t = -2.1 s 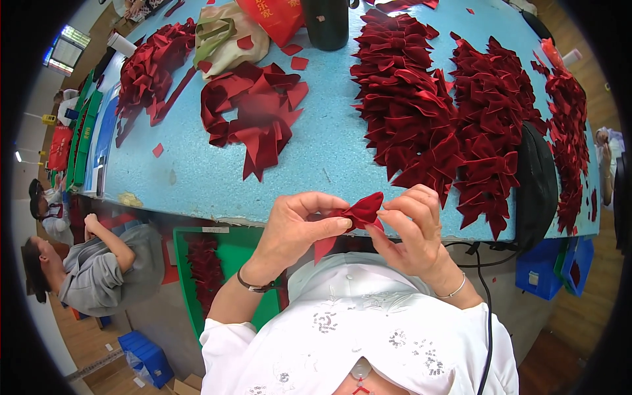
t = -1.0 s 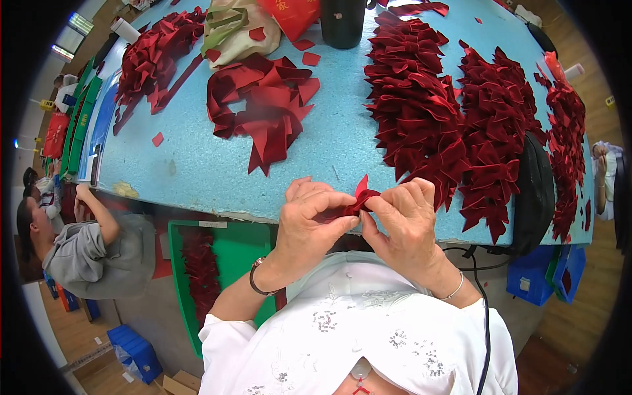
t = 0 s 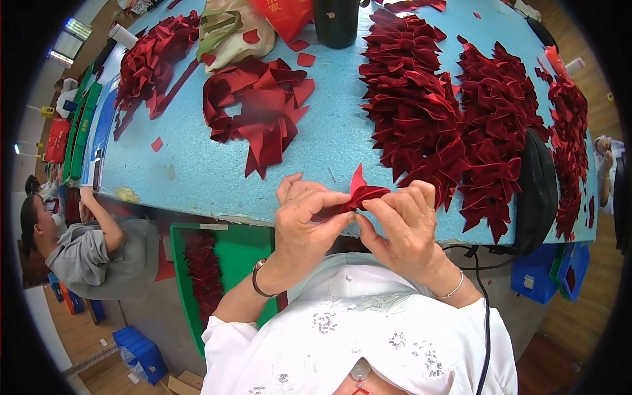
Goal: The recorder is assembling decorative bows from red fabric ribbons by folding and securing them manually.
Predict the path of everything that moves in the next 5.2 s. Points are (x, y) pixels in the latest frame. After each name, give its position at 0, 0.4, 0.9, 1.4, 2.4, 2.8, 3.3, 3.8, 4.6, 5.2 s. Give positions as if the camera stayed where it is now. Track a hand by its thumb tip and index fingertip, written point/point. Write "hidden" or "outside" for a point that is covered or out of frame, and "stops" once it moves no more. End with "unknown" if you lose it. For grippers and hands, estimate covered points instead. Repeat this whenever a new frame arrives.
red velvet ribbon bow: (354, 199) (355, 202) (354, 215) (354, 211) (360, 209) (358, 208) (358, 217) (372, 226) (361, 204) (351, 211)
left hand: (351, 215)/(346, 199) (349, 216)/(349, 202) (353, 224)/(350, 208) (342, 217)/(344, 199) (350, 218)/(348, 207) (349, 216)/(344, 203) (342, 214)/(354, 205) (357, 220)/(366, 215) (359, 195)/(361, 191) (333, 181)/(345, 176)
right hand: (372, 214)/(373, 208) (370, 215)/(367, 211) (378, 227)/(373, 225) (396, 214)/(401, 201) (378, 219)/(381, 218) (383, 221)/(380, 225) (395, 218)/(401, 190) (392, 211)/(387, 192) (380, 203)/(381, 196) (374, 232)/(384, 228)

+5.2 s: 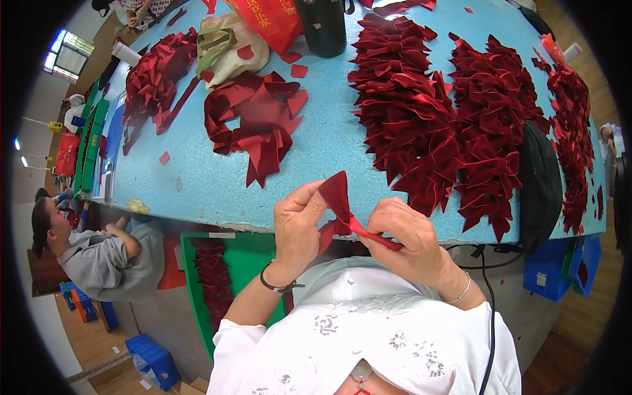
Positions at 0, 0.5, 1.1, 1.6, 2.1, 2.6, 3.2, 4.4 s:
red velvet ribbon bow: (343, 215) (340, 230) (342, 224) (348, 218) (354, 223) (356, 227) (349, 225) (338, 203)
left hand: (324, 186)/(337, 182) (327, 196)/(334, 189) (331, 192)/(338, 183) (335, 209)/(325, 180) (334, 210)/(311, 189) (344, 199)/(354, 190) (344, 184)/(348, 172) (341, 195)/(346, 190)
right hand: (367, 235)/(375, 230) (385, 246)/(384, 229) (351, 234)/(351, 210) (359, 224)/(360, 207) (364, 246)/(353, 221) (368, 241)/(357, 225) (355, 235)/(351, 225) (361, 186)/(355, 178)

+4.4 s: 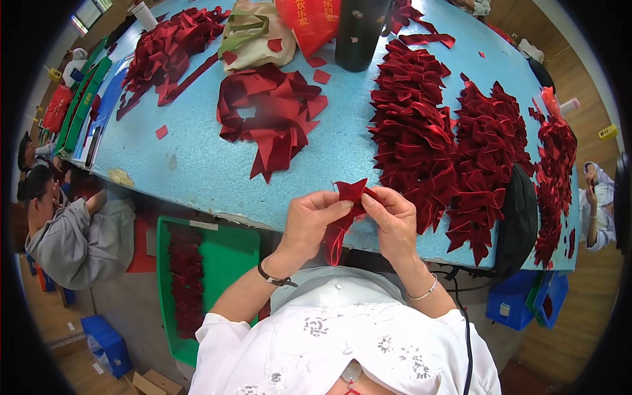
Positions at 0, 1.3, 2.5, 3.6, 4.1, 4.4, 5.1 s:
red velvet ribbon bow: (346, 210) (334, 212) (324, 213) (336, 202) stops
left hand: (348, 203)/(351, 200) (343, 217)/(338, 214) (303, 216)/(297, 210) (327, 208)/(321, 205) (330, 205)/(323, 198) (331, 202)/(328, 195) (332, 195)/(326, 193)
right hand: (369, 198)/(363, 190) (361, 178)/(360, 182) (357, 207)/(365, 202) (366, 194)/(373, 185) (349, 222)/(349, 216) (348, 225)/(350, 219) (346, 242)/(345, 235)

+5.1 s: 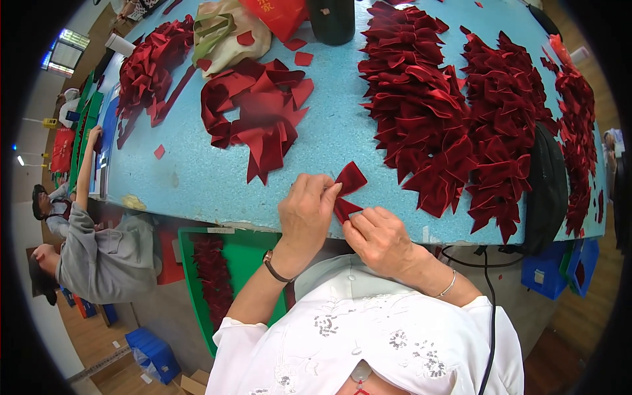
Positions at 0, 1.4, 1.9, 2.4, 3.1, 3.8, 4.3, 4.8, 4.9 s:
red velvet ribbon bow: (342, 192) (343, 188) (345, 188) (346, 189) (350, 188) (319, 206) (321, 200) (317, 194) (314, 194)
left hand: (335, 185)/(327, 184) (335, 198)/(341, 181) (338, 197)/(341, 180) (339, 197)/(341, 180) (354, 205)/(345, 178) (279, 212)/(273, 201) (298, 191)/(291, 182) (299, 181)/(292, 180) (302, 184)/(296, 181)
right hand: (357, 234)/(353, 227) (369, 193)/(375, 185) (361, 224)/(354, 210) (369, 225)/(362, 211) (400, 208)/(399, 202) (350, 197)/(346, 183) (328, 192)/(333, 188) (325, 196)/(330, 190) (324, 195)/(329, 189)

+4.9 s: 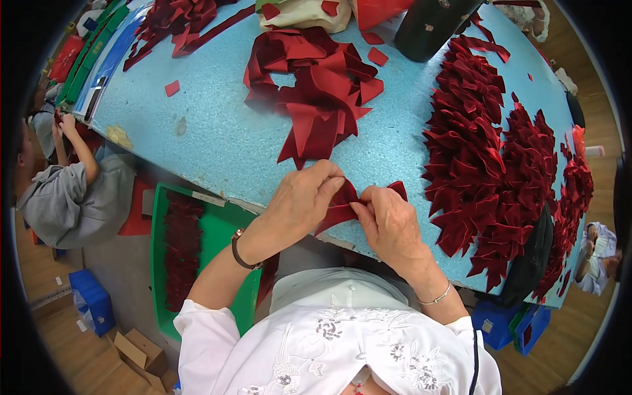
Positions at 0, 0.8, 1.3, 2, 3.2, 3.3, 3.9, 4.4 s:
red velvet ribbon bow: (349, 200) (350, 200) (352, 201) (347, 198) (368, 199) (377, 205) (400, 209) (398, 229)
left hand: (341, 186)/(334, 179) (347, 190)/(346, 184) (339, 183)/(339, 173) (343, 189)/(339, 181) (361, 184)/(364, 163) (373, 185)/(378, 163) (408, 187)/(413, 174) (399, 199)/(399, 186)
right hand: (358, 204)/(367, 201) (354, 203)/(364, 201) (355, 200)/(362, 198) (355, 195)/(361, 193) (380, 203)/(380, 184) (398, 201)/(401, 181) (406, 199)/(401, 195) (391, 212)/(386, 201)

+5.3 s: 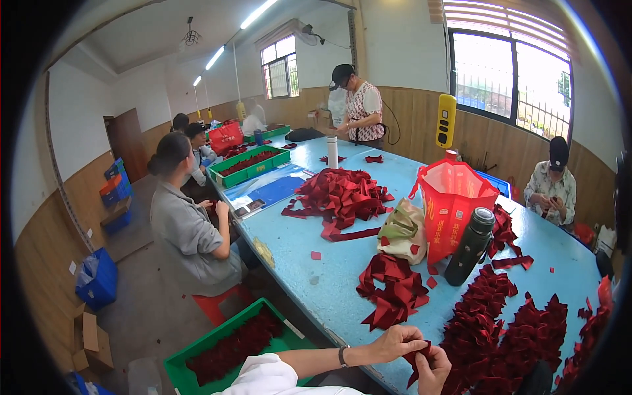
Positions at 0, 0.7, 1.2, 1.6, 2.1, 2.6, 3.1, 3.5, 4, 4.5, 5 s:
red velvet ribbon bow: (416, 356) (418, 362) (420, 372) (419, 358) (429, 357) (427, 354) (426, 360) (429, 357) (426, 361) stops
left hand: (424, 343)/(421, 343) (425, 347)/(422, 345) (428, 353)/(425, 351) (424, 339)/(423, 334) (424, 356)/(427, 349) (426, 359)/(430, 350) (421, 359)/(425, 352) (423, 357)/(427, 352) (425, 360)/(430, 354) (432, 353)/(425, 352) (428, 352)/(425, 351)
right hand: (421, 353)/(422, 349) (428, 356)/(433, 353) (423, 363)/(429, 362) (431, 349)/(430, 357) (440, 352)/(435, 358) (445, 348)/(443, 350) (439, 353)/(439, 347) (438, 350)/(441, 347) (436, 353)/(437, 349) (438, 354)/(438, 355) (434, 354)/(436, 356)

